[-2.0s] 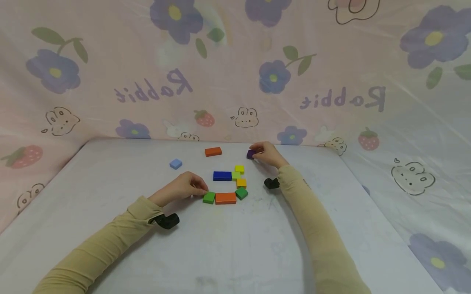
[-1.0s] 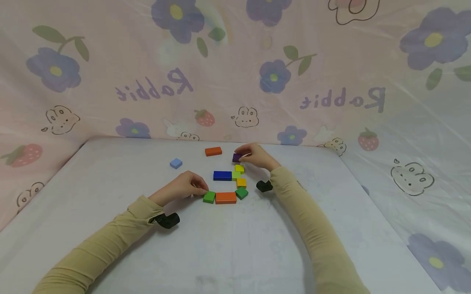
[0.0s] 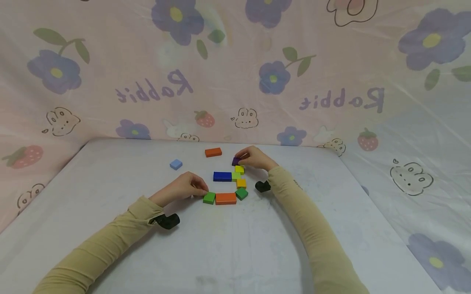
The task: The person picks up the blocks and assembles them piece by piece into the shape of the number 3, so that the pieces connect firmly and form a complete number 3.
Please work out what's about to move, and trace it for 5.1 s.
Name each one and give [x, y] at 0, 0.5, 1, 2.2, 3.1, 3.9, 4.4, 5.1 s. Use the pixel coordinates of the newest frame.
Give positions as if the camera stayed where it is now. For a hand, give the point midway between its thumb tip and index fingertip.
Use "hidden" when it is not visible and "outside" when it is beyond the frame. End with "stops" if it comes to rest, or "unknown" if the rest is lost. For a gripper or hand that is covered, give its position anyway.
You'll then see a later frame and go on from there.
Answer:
left hand: [208, 194] [208, 194] [208, 194] [208, 194] [207, 161] [207, 152] stops

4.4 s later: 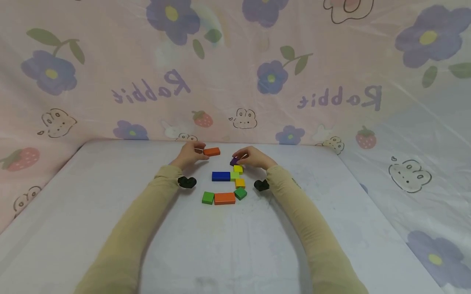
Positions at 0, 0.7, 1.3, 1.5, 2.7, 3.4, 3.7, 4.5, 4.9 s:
orange rectangular block: [211, 152] [212, 152] [212, 153] [212, 154] [221, 159] stops
left hand: [208, 152] [209, 152] [209, 153] [209, 155] [218, 158] stops

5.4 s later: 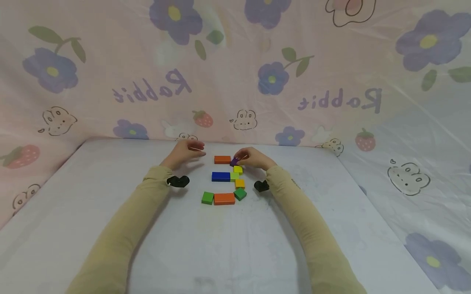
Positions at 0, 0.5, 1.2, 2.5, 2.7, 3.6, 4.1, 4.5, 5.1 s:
light blue square block: [174, 164] [174, 164] [174, 164] [174, 164] [177, 163] [199, 159] [208, 161] stops
left hand: [205, 150] [182, 148] [176, 163] [175, 164] [177, 163] [200, 159] [208, 160] stops

